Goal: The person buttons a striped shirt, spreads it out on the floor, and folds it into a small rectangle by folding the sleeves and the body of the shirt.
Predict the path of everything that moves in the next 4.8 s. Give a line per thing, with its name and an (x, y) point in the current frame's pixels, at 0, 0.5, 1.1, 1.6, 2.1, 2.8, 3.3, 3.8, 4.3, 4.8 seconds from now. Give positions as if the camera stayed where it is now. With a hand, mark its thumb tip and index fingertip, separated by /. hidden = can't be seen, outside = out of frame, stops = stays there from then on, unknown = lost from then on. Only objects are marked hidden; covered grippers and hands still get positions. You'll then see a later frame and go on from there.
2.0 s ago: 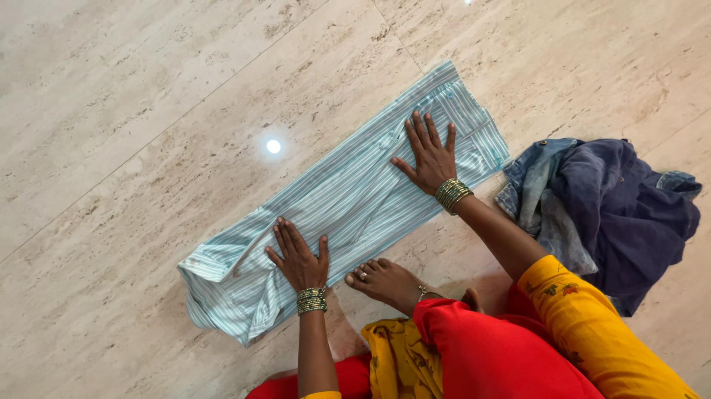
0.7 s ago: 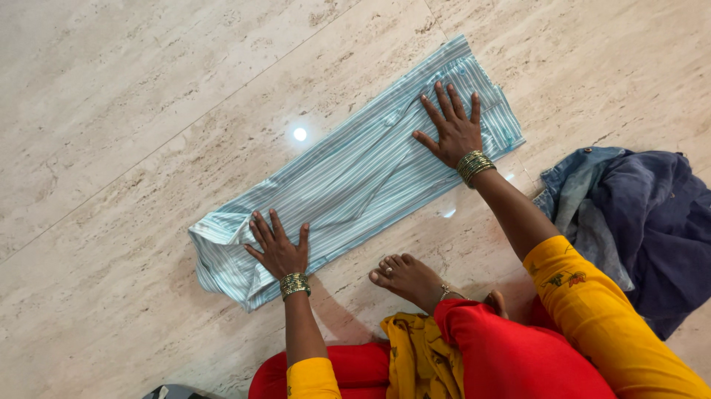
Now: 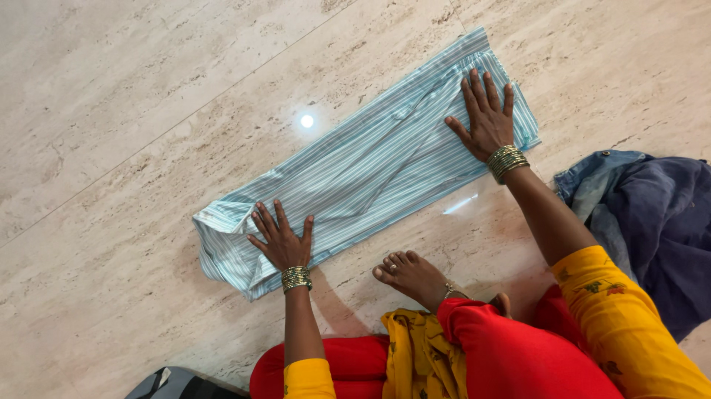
light blue striped shirt: (367, 170) (362, 163) (362, 155) (351, 157) (311, 188) (291, 194) (287, 201) (313, 189) (307, 198) (300, 202)
left hand: (312, 217)/(274, 199) (378, 194)/(362, 174) (396, 185)/(380, 160) (395, 182)/(381, 160) (331, 182)/(351, 180) (344, 187)/(318, 176) (358, 186)/(334, 168) (413, 177)/(389, 151) (358, 235)/(371, 216) (343, 246)/(361, 228)
right hand: (447, 119)/(466, 79) (488, 83)/(513, 76) (483, 87)/(511, 72) (479, 93)/(498, 82) (349, 215)/(342, 184) (372, 180)/(366, 143) (393, 155)/(405, 126) (435, 162)/(434, 127) (328, 204)/(338, 158) (339, 182)/(330, 151)

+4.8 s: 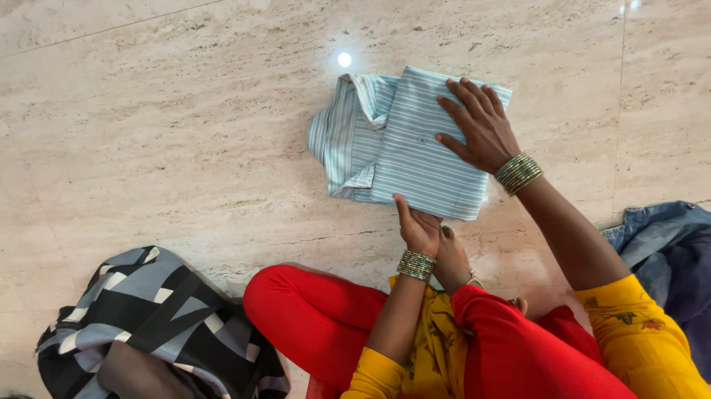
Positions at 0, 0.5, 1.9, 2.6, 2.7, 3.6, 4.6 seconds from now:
light blue striped shirt: (409, 142) (442, 125) (473, 104) (459, 129) (455, 128) (475, 121) (477, 114)
left hand: (399, 199)/(418, 187) (413, 159)/(412, 160) (436, 171)/(429, 161) (425, 200)/(421, 197) (425, 199)/(420, 198) (456, 184)/(454, 145) (422, 145)/(426, 134)
right hand: (437, 135)/(442, 98) (486, 160)/(513, 140) (539, 144)/(542, 128) (510, 188)/(515, 185) (504, 186)/(518, 180) (500, 178)/(494, 136) (544, 134)/(533, 124)

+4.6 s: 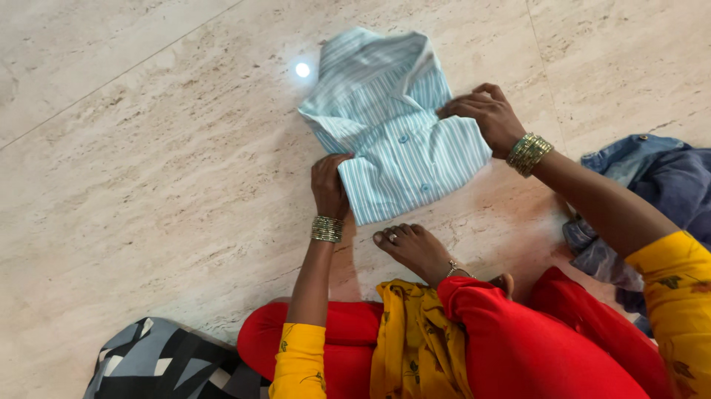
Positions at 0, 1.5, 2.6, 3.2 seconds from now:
light blue striped shirt: (391, 125) (406, 129) (453, 138) (439, 147)
left hand: (349, 170)/(349, 159) (406, 145)/(373, 122) (379, 162)/(398, 145) (390, 170)/(383, 164)
right hand: (462, 124)/(448, 118) (448, 149)/(477, 129) (424, 190)/(421, 151) (501, 135)/(530, 115)

